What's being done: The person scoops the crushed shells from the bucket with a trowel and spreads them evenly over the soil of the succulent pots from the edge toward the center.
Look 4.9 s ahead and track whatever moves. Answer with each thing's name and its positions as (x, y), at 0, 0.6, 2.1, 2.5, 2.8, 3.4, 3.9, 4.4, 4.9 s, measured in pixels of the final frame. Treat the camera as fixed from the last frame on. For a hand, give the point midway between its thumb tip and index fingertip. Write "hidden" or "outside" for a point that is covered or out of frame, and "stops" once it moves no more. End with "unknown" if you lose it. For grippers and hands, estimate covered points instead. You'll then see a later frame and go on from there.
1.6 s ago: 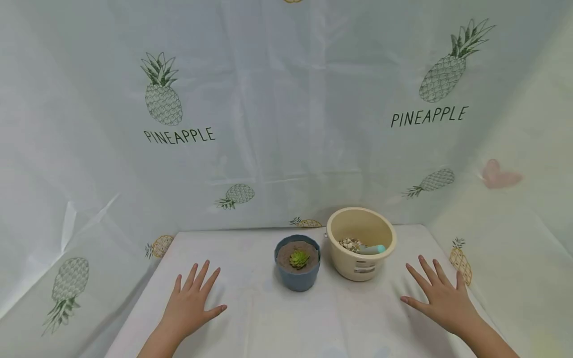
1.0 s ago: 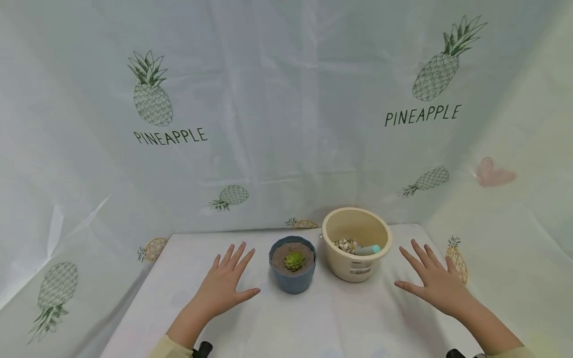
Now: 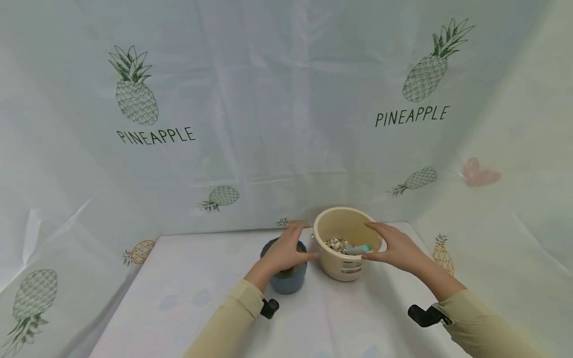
light blue trowel: (355, 250) (355, 250) (354, 231) (357, 229) (355, 231) (352, 235) (349, 241) (351, 243) (355, 241)
right hand: (368, 242) (362, 248) (362, 228) (369, 224) (367, 228) (365, 236) (363, 239) (365, 239) (372, 233)

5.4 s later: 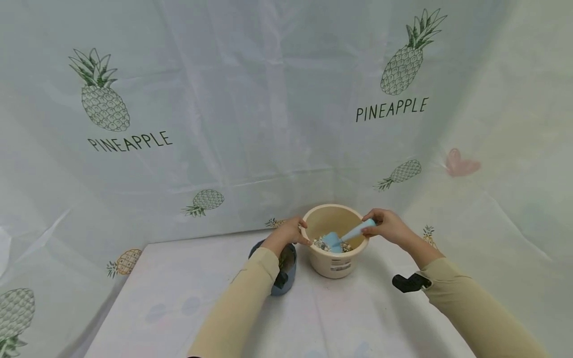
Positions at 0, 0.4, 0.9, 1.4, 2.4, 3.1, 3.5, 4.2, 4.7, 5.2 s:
light blue trowel: (344, 238) (346, 237) (347, 234) (342, 224) (293, 242) (277, 248) (276, 249) (275, 248) (275, 245) (274, 243)
left hand: (311, 237) (311, 237) (304, 235) (286, 237) (253, 262) stops
right hand: (366, 229) (371, 227) (376, 223) (372, 214) (318, 231) (296, 235) (295, 238) (293, 237) (291, 235) (288, 232)

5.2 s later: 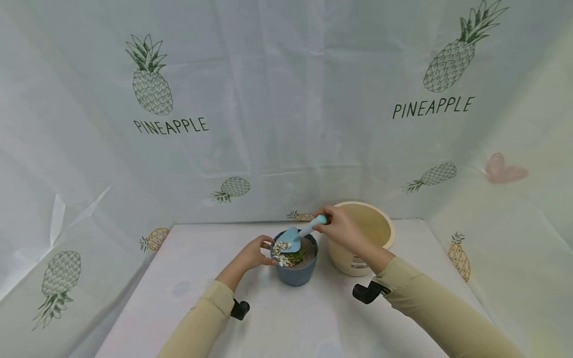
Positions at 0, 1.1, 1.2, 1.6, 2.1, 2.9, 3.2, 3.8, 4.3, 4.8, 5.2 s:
light blue trowel: (300, 235) (304, 228) (305, 228) (326, 224) (360, 218) (371, 228) (373, 228) (365, 229) (359, 232) (357, 237) (362, 239)
left hand: (275, 255) (276, 256) (276, 256) (287, 242) (318, 243) (336, 237) stops
right hand: (315, 225) (318, 219) (320, 218) (345, 216) (384, 213) (390, 222) (388, 222) (376, 225) (371, 231) (375, 236) (382, 236)

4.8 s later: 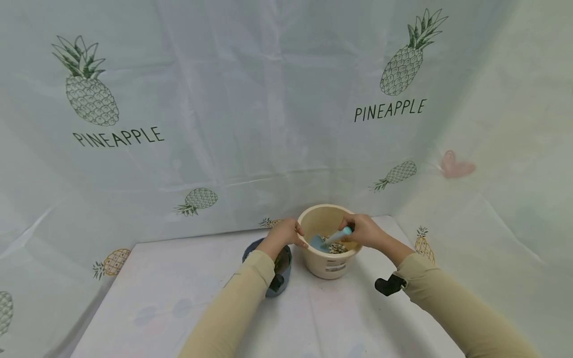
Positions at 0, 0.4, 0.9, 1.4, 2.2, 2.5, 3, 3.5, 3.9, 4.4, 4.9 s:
light blue trowel: (328, 241) (332, 243) (339, 243) (342, 241) (346, 237) (345, 233) (336, 230) (312, 245) (302, 256) stops
left hand: (306, 245) (306, 245) (307, 245) (308, 245) (301, 246) (291, 250) (261, 260) (250, 269) (251, 265) stops
right hand: (344, 238) (352, 238) (360, 234) (368, 232) (375, 227) (376, 224) (368, 221) (344, 237) (332, 248) (330, 249) (327, 250)

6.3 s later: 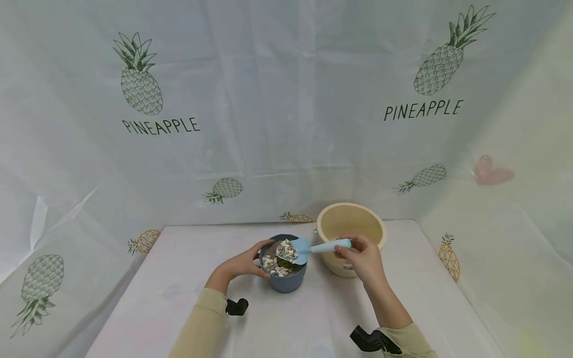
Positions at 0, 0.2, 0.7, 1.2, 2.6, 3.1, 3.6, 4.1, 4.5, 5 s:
light blue trowel: (312, 249) (312, 249) (306, 249) (299, 247) (289, 248) (290, 245) (291, 244) (289, 244) (287, 244) (312, 235)
left hand: (272, 260) (272, 258) (272, 258) (269, 260) (267, 265) (266, 265) (267, 265) (266, 266) (262, 264) (284, 247)
right hand: (340, 246) (338, 246) (331, 243) (324, 240) (304, 235) (305, 233) (304, 236) (299, 236) (296, 238) (329, 230)

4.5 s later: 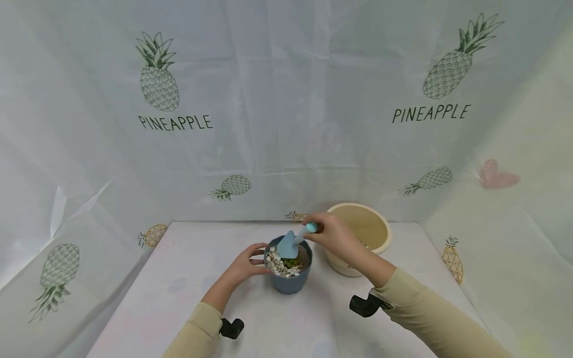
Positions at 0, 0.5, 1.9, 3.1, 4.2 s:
light blue trowel: (295, 240) (321, 232) (378, 227) (371, 232) (354, 237)
left hand: (270, 260) (292, 244) (341, 240) (336, 243) (336, 243)
right hand: (304, 235) (338, 227) (393, 225) (380, 228) (370, 236)

